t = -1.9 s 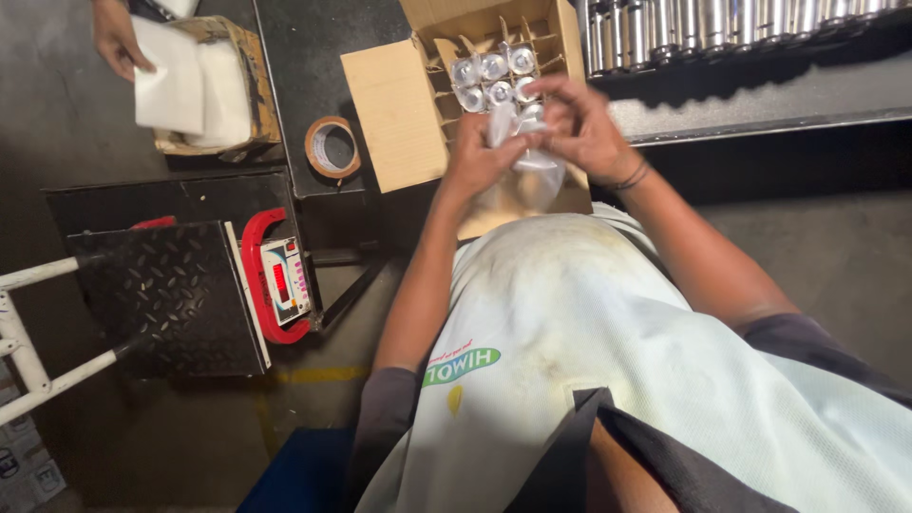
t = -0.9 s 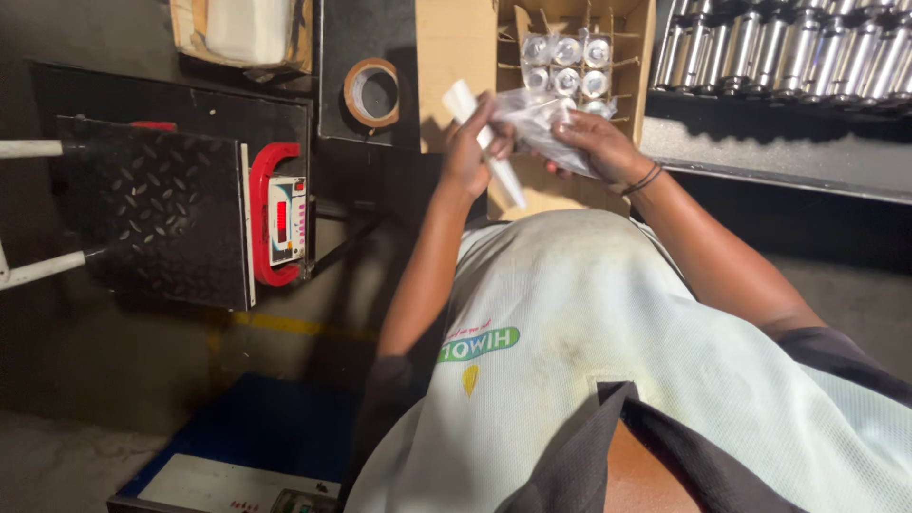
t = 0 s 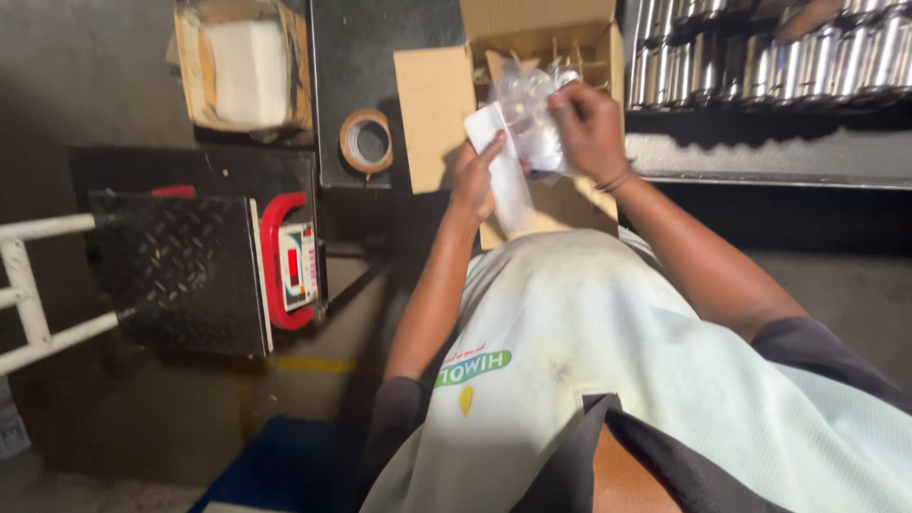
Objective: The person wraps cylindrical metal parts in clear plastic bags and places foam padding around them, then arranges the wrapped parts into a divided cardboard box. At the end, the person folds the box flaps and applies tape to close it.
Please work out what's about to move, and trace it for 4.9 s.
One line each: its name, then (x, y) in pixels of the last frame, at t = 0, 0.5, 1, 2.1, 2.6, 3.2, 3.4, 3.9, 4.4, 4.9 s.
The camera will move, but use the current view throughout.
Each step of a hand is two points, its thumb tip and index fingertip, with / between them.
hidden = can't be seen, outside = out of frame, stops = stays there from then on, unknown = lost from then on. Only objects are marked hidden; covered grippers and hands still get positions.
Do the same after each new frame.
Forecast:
thin folded bundle of plastic bags: (500, 165) (510, 131) (536, 128) (459, 214) (463, 194) (527, 165) (498, 141) (508, 147) (528, 148) (515, 159)
shiny metal cylinder: hidden hidden (663, 119) (491, 149) (492, 148) (495, 146) hidden hidden hidden hidden
shiny metal cylinder: hidden hidden hidden hidden hidden hidden hidden hidden (719, 72) (558, 139)
clear plastic bag: (533, 117) (533, 135) (541, 127) (494, 158) (494, 153) (495, 146) hidden hidden hidden hidden
clear plastic bag: hidden hidden hidden hidden hidden (555, 184) (538, 153) (544, 133) (566, 139) (551, 150)
left hand: (497, 136)/(502, 124) (528, 137)/(518, 136) (556, 122)/(540, 134) (449, 171)/(451, 177) (470, 159)/(470, 145) (553, 148)/(549, 144) (515, 144)/(500, 151) (532, 139)/(517, 148) (551, 141)/(536, 142) (527, 121)/(532, 122)
right hand: (542, 109)/(545, 115) (692, 105)/(733, 66) (686, 106)/(660, 121) (473, 131)/(477, 109) (487, 130)/(480, 112) (559, 171)/(548, 134) (603, 150)/(614, 119) (656, 172)/(679, 148) (700, 86)/(715, 96) (568, 130)/(556, 128)

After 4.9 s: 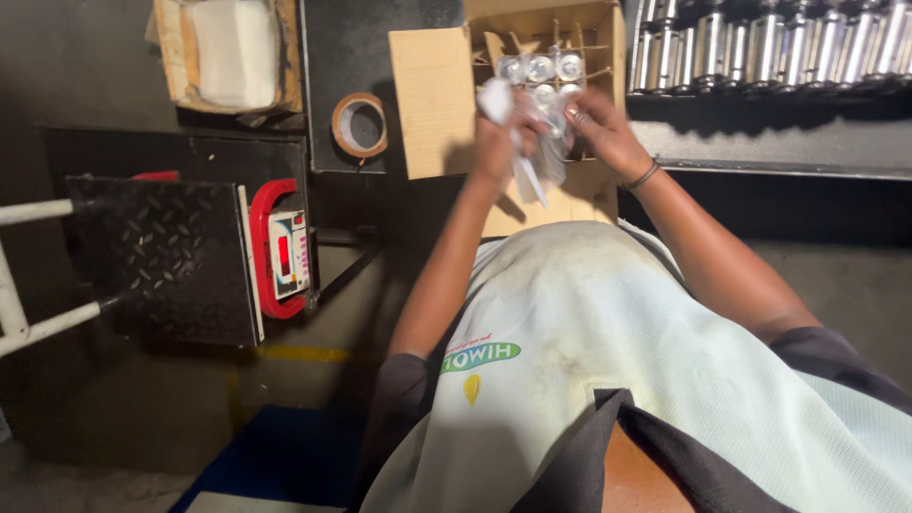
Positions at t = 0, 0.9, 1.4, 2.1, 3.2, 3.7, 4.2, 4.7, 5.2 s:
thin folded bundle of plastic bags: (512, 140) (509, 161) (526, 122) (564, 130) (475, 160) (534, 137) (504, 105) (549, 130) (464, 181)
shiny metal cylinder: (556, 120) (516, 108) (492, 101) (492, 101) hidden hidden hidden hidden hidden
shiny metal cylinder: hidden hidden hidden (578, 120) (486, 77) stops
shiny metal cylinder: hidden hidden hidden hidden hidden hidden (695, 2) (566, 115) (481, 39)
clear plastic bag: (549, 131) (513, 112) (492, 101) (492, 101) hidden hidden hidden hidden hidden
clear plastic bag: hidden (502, 114) (559, 125) (539, 86) (486, 77) stops
clear plastic bag: hidden hidden hidden hidden hidden (551, 169) (509, 86) (521, 106) (477, 32)
left hand: (524, 100)/(530, 101) (498, 127)/(505, 108) (540, 135)/(527, 126) (570, 122)/(571, 107) (462, 122)/(467, 113) (546, 115)/(538, 122) (530, 92)/(512, 92) (539, 134)/(550, 106) (455, 137)/(459, 140)
right hand: (567, 110)/(554, 108) (517, 124)/(527, 118) (598, 139)/(627, 90) (595, 139)/(589, 114) (482, 120)/(492, 98) (565, 131)/(563, 89) outside/(681, 12) (562, 117)/(560, 83) (488, 74)/(494, 27)

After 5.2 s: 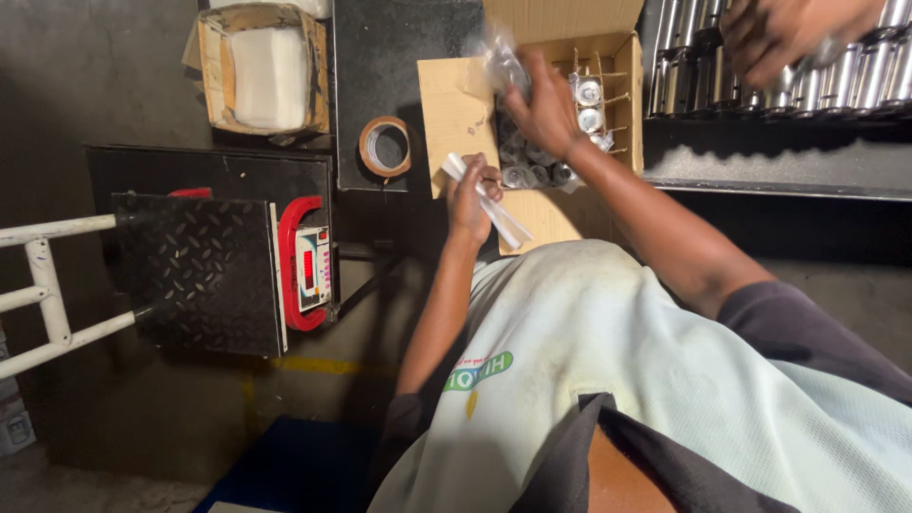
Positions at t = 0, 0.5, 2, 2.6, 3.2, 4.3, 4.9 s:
thin folded bundle of plastic bags: (486, 201) (525, 174) (497, 185) (502, 180) hidden hidden hidden
shiny metal cylinder: hidden hidden (572, 149) (523, 64) stops
shiny metal cylinder: hidden hidden hidden hidden hidden (575, 184) (564, 69)
clear plastic bag: hidden (531, 154) (543, 141) (523, 64) stops
clear plastic bag: hidden hidden hidden hidden (552, 160) (564, 181) (564, 65)
left hand: (478, 159)/(481, 162) (517, 142)/(521, 124) (499, 133)/(509, 147) (500, 147)/(505, 139) (545, 145)/(533, 156) (522, 143)/(529, 154) (516, 49)/(490, 59)
right hand: (512, 101)/(518, 57) (541, 136)/(549, 137) (568, 156)/(566, 130) (537, 113)/(545, 83) (643, 132)/(669, 95) (568, 176)/(557, 153) (549, 94)/(566, 20)

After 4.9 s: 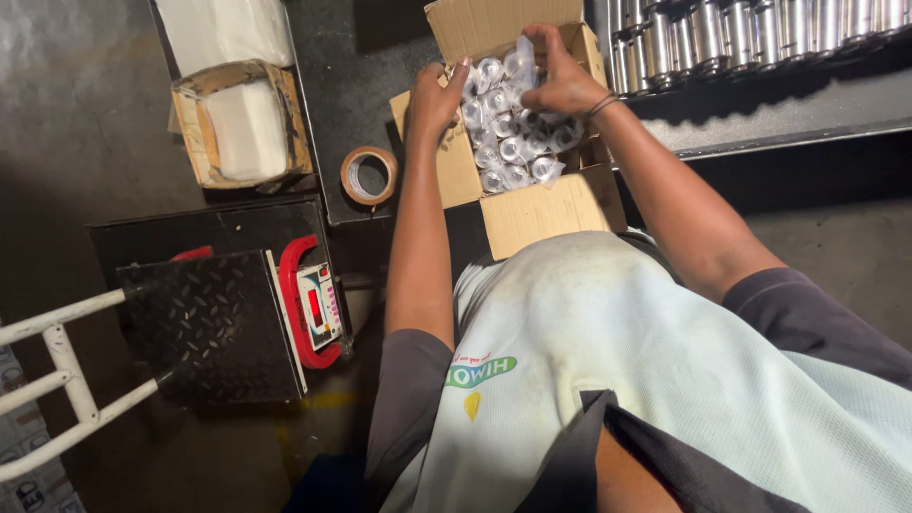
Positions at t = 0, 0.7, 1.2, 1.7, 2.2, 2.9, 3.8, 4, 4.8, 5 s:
thick folded bundle of plastic bags: hidden hidden (215, 118) (230, 120) (217, 117) (339, 119) (613, 190) (611, 195) (572, 128) (598, 208)
left hand: (474, 58)/(451, 72) (479, 38)/(441, 44) (246, 114)/(239, 110) (238, 132)/(239, 134) (237, 139)/(227, 140) (339, 140)/(336, 122) (568, 208)/(570, 165) (552, 200)/(569, 185) (591, 105)/(591, 102) (621, 168)/(620, 168)
right hand: (513, 94)/(516, 22) (508, 49)/(512, 43) (528, 130)/(534, 99) (526, 144)/(532, 112) (499, 148)/(508, 113) (418, 171)/(417, 120) (651, 185)/(634, 153) (639, 192)/(621, 172) (574, 158)/(571, 141) (582, 175)/(563, 162)

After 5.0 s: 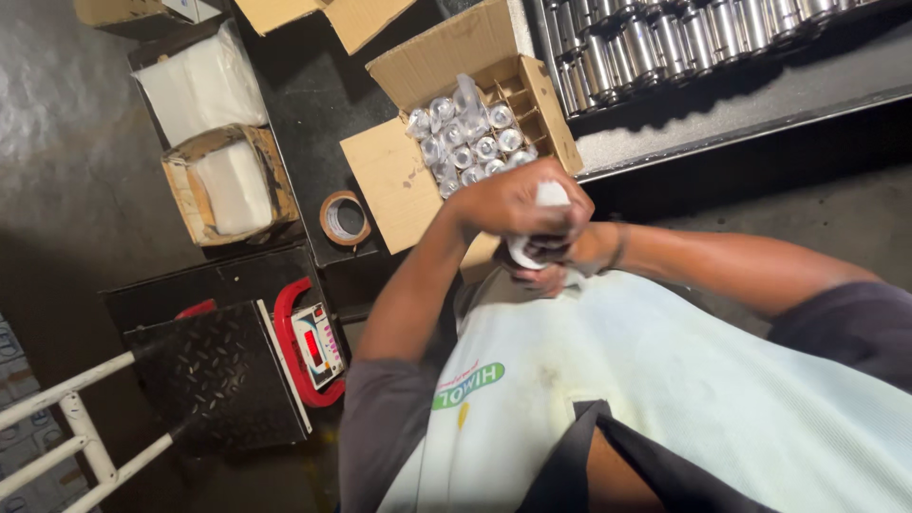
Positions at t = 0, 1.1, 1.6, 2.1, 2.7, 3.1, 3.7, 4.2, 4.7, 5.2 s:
thick folded bundle of plastic bags: (543, 228) (520, 185) (518, 169) (481, 152) (465, 204) (475, 214) (499, 181) (482, 160) (478, 193) (484, 215)
shiny metal cylinder: hidden hidden hidden hidden (546, 146) (491, 88) stops
shiny metal cylinder: hidden hidden hidden hidden hidden hidden hidden (610, 73) (547, 183) (527, 187)
clear plastic bag: hidden (530, 125) (551, 179) (509, 144) (538, 148) (492, 88) stops
clear plastic bag: hidden hidden hidden hidden hidden hidden (527, 193) (509, 142) (534, 175) (527, 187)
left hand: (558, 186)/(559, 186) (505, 153)/(510, 142) (544, 153)/(537, 143) (499, 149)/(486, 149) (465, 158)/(472, 167) (482, 185)/(486, 173) (529, 165)/(522, 168) (499, 152)/(493, 158) (483, 158)/(490, 154) (486, 194)/(498, 182)
right hand: (531, 195)/(513, 184) (545, 122)/(543, 125) (544, 189)/(525, 133) (605, 26)/(598, 23) (530, 151)/(529, 127) (503, 112)/(504, 68) (527, 188)/(518, 149) (606, 81)/(613, 99) (542, 174)/(529, 158) (531, 182)/(539, 161)

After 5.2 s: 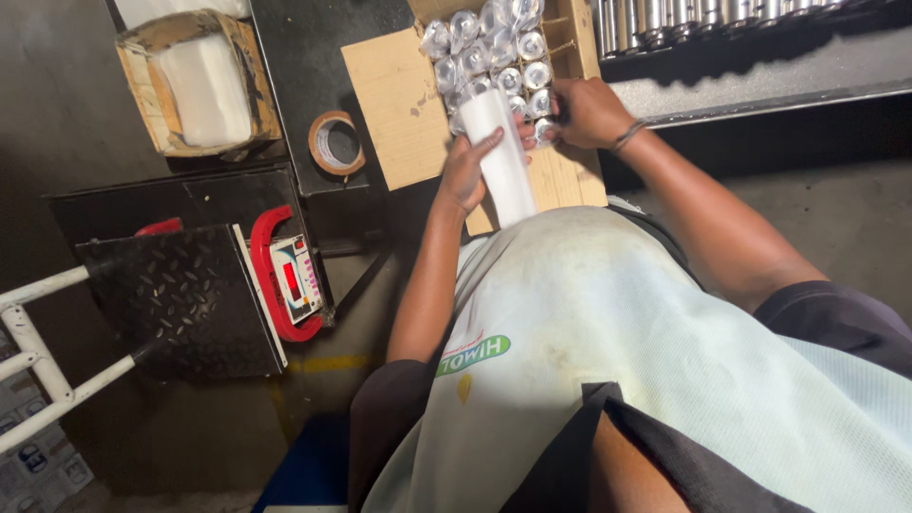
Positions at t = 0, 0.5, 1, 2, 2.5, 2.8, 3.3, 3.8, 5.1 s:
thick folded bundle of plastic bags: (499, 157) (492, 122) (499, 99) (489, 158) (523, 137) (520, 88) (505, 99) (509, 126) (532, 115)
shiny metal cylinder: hidden hidden (647, 17) (582, 126) (579, 124) (577, 124) (577, 124) hidden hidden
shiny metal cylinder: hidden hidden hidden hidden hidden hidden (668, 11) (563, 122) hidden
clear plastic bag: hidden (571, 113) (543, 92) (584, 131) (580, 127) (577, 124) (577, 124) hidden hidden
clear plastic bag: hidden hidden hidden hidden (520, 101) (535, 114) (550, 87) (557, 121) hidden
left hand: (503, 134)/(517, 122) (524, 92)/(525, 95) (523, 99)/(506, 109) (501, 113)/(499, 116) (509, 106)/(522, 91) (535, 92)/(527, 82) (530, 98)/(513, 107) (523, 83)/(531, 85) (534, 83)/(546, 74)
right hand: (550, 127)/(563, 104) (574, 88)/(582, 72) (637, 18)/(666, 15) (570, 142)/(564, 115) (544, 92)/(551, 86) (563, 116)/(570, 83) (652, 10)/(683, 8) (570, 109)/(557, 93) (565, 90)/(569, 83)

